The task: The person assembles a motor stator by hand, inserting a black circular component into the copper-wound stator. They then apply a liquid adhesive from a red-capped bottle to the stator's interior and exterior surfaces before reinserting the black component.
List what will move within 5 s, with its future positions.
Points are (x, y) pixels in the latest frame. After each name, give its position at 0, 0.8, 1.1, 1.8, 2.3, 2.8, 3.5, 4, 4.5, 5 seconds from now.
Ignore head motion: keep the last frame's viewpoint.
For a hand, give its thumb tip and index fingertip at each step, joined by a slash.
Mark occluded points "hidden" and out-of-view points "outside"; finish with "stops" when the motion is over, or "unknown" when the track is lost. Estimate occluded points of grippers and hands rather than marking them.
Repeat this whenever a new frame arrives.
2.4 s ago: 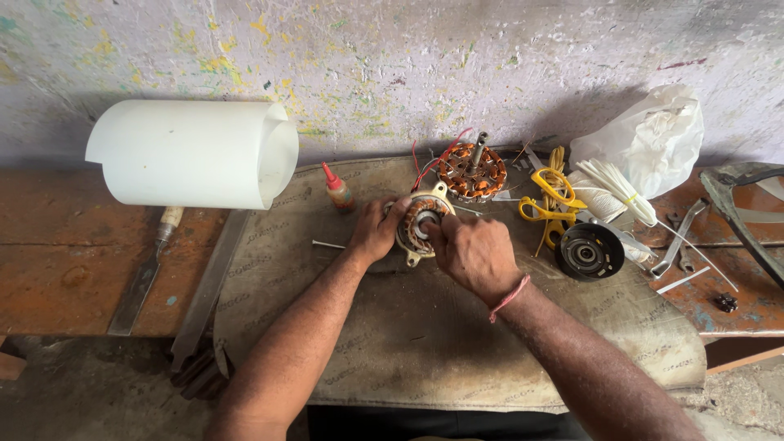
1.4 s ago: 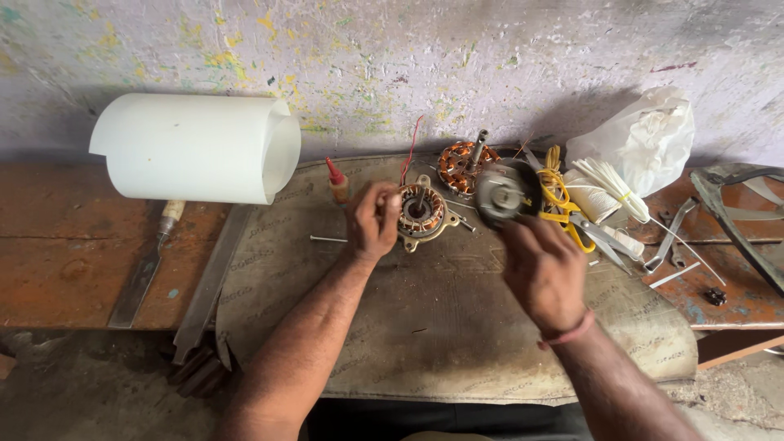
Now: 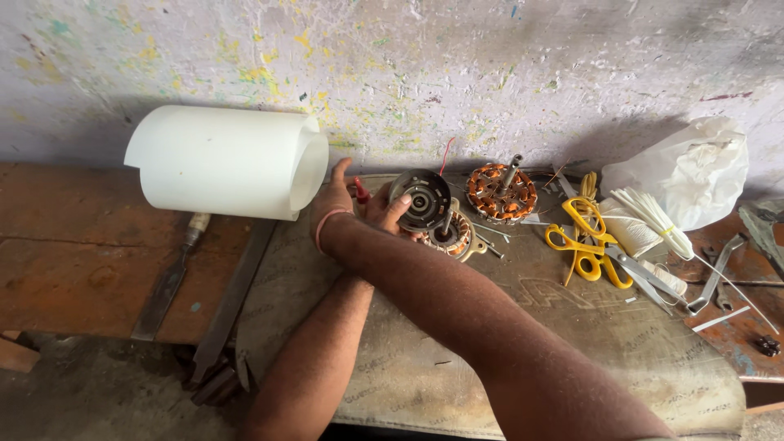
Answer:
black round motor cover: (420, 201) (419, 197) (423, 199) (418, 192) (415, 191) (415, 185) stops
small red-capped bottle: (363, 196) (445, 112) (458, 149) (450, 187) (449, 193) (430, 205) (455, 188) (458, 183) (450, 188) (449, 190)
left hand: (407, 197)/(413, 187) (399, 182)/(416, 182) (400, 184)/(419, 182) (399, 186)/(414, 174) (403, 191)/(398, 164) (425, 207)/(391, 157) (433, 218)/(407, 164) (433, 218)/(404, 162) (426, 214)/(396, 161) (418, 208)/(390, 159)
right hand: (334, 230)/(340, 211) (442, 91)/(437, 58) (466, 136)/(475, 118) (446, 201)/(460, 169) (444, 205)/(461, 177) (439, 226)/(428, 207) (453, 197)/(464, 171) (454, 195)/(468, 170) (448, 197)/(460, 171) (447, 200)/(452, 178)

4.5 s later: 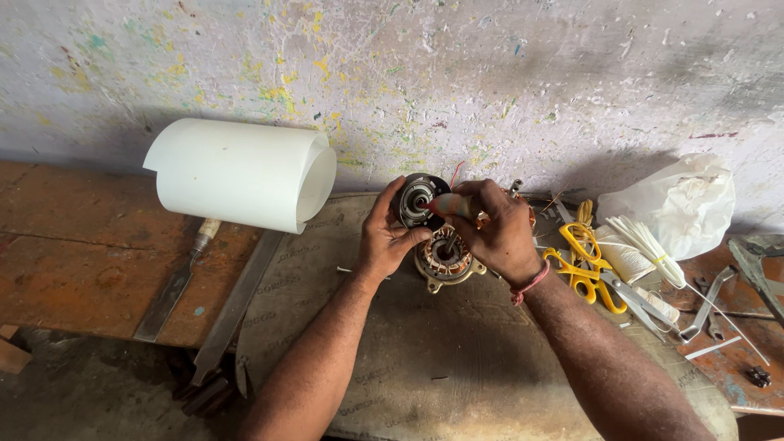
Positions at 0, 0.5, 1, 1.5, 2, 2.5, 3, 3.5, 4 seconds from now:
small red-capped bottle: (452, 206) (451, 207) (475, 201) (449, 209) (445, 209) (449, 206) (484, 197) (286, 281) (275, 279)
left hand: (428, 230)/(402, 179) (421, 224)/(396, 178) (409, 211)/(405, 182) (410, 211)/(409, 186) (403, 208)/(407, 188) (407, 210)/(404, 183) (417, 218)/(392, 175) stops
right hand: (449, 214)/(462, 190) (449, 217)/(454, 196) (465, 216)/(479, 194) (445, 221)/(450, 197) (436, 215)/(441, 198) (443, 210)/(450, 191) (496, 194)/(478, 181) (285, 307)/(293, 288) (272, 278)/(287, 275)

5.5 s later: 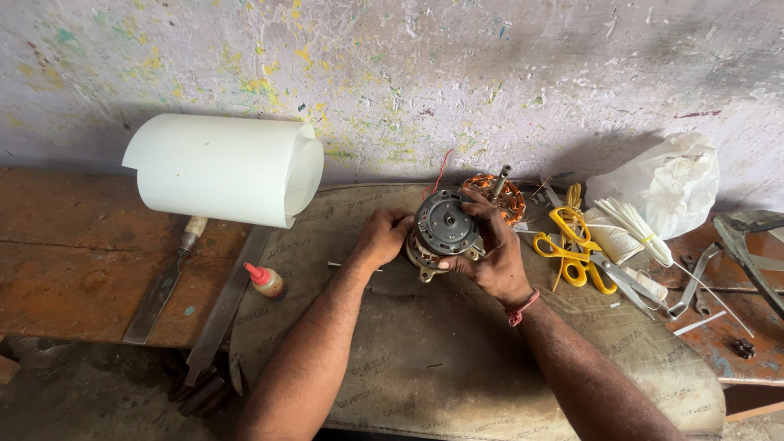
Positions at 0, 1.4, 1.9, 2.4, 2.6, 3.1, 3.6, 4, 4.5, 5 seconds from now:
black round motor cover: (447, 222) (444, 219) (438, 235) (438, 240) (438, 242) (438, 248) (441, 253) (448, 243) (435, 222) (434, 229)
copper-wound stator in beige housing: (435, 251) (433, 250) (427, 252) (434, 254) (435, 248) (438, 246) (442, 241) (446, 230) (427, 212) (425, 222)
left hand: (411, 219)/(413, 217) (410, 220)/(416, 218) (409, 213)/(417, 220) (429, 229)/(427, 227) (430, 244)/(427, 218) (429, 255)/(424, 203) (435, 255)/(432, 221) (445, 260)/(430, 208) (440, 237)/(412, 191) (441, 246)/(411, 203)
right hand: (441, 267)/(461, 209) (440, 265)/(449, 200) (433, 270)/(446, 211) (457, 238)/(465, 240) (454, 241)/(463, 233) (453, 256)/(450, 225) (453, 263)/(451, 222) (461, 252)/(457, 212) (455, 245)/(466, 242) (459, 238)/(469, 243)

